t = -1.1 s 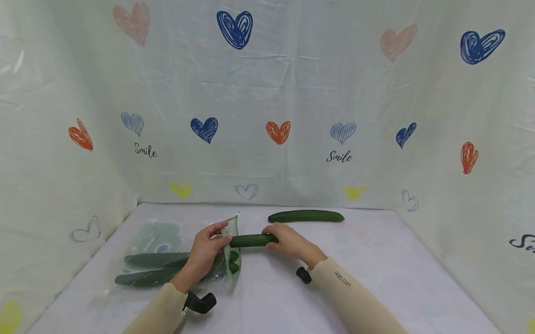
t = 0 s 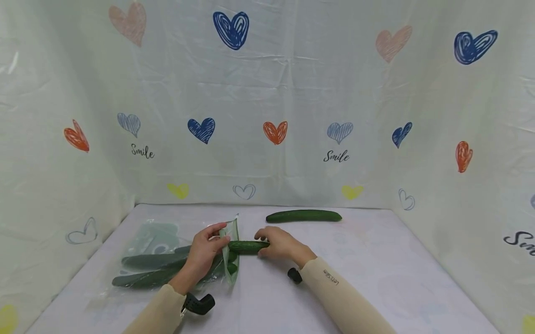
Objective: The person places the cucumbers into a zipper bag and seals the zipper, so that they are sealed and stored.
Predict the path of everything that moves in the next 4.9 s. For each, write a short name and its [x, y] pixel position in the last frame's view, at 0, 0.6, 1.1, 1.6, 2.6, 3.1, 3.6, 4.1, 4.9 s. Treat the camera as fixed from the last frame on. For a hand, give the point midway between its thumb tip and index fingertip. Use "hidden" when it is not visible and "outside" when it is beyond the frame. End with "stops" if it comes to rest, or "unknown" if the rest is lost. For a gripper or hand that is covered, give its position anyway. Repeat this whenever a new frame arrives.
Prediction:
green cucumber: [228, 248] [227, 247] [196, 249] [186, 251] [181, 254] stops
right hand: [253, 249] [255, 250] [236, 247] [225, 247] [229, 249] [229, 249] [256, 238] [296, 217] [307, 218]

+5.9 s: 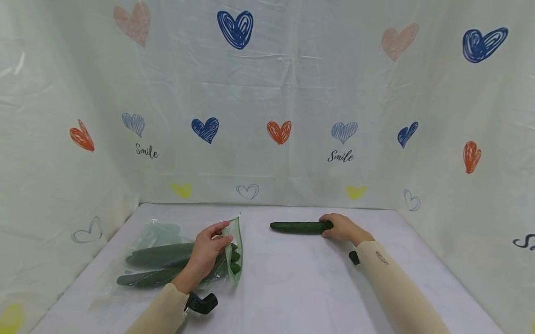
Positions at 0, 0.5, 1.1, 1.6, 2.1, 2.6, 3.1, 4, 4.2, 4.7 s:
green cucumber: [311, 227] [310, 229] [278, 235] [257, 236] [233, 234] [231, 235] [232, 237] [232, 237] [228, 236] [205, 235]
right hand: [320, 230] [318, 232] [287, 238] [262, 238] [239, 237] [236, 240] [257, 239] [258, 239] [254, 238] [235, 236]

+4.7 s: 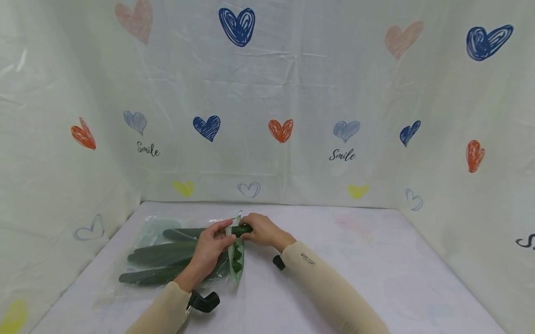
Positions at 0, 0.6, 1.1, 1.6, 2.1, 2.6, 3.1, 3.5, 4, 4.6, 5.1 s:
green cucumber: [206, 234] [199, 234] [200, 235] [195, 237] [190, 237] stops
right hand: [236, 235] [231, 236] [241, 238] [237, 235] [230, 233] [231, 235] [237, 245] [237, 271] [233, 271] [234, 264] [233, 258]

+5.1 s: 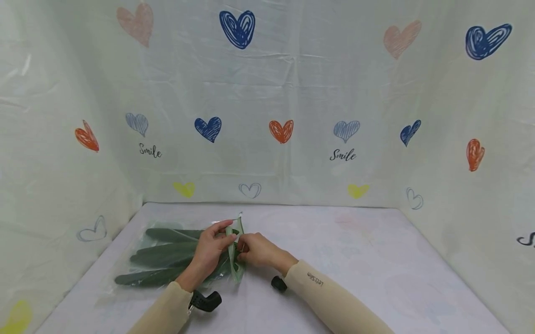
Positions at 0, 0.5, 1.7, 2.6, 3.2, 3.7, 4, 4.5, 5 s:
left hand: [231, 230] [231, 231] [234, 237] [231, 217] [234, 216] stops
right hand: [235, 258] [231, 257] [248, 236] [237, 221] [237, 220] [236, 218] [236, 218] [236, 219] [236, 225]

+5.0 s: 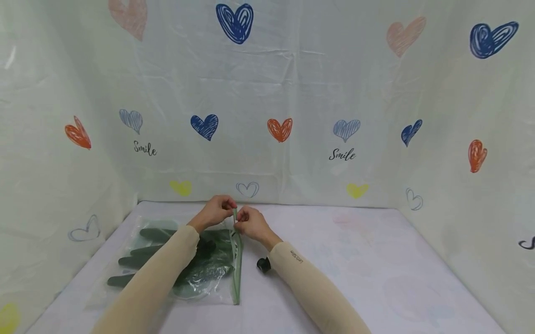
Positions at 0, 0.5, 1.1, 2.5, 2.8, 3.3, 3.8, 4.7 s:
right hand: [233, 225] [233, 231] [233, 240] [234, 268] [234, 275] [232, 286] [231, 296] [230, 298]

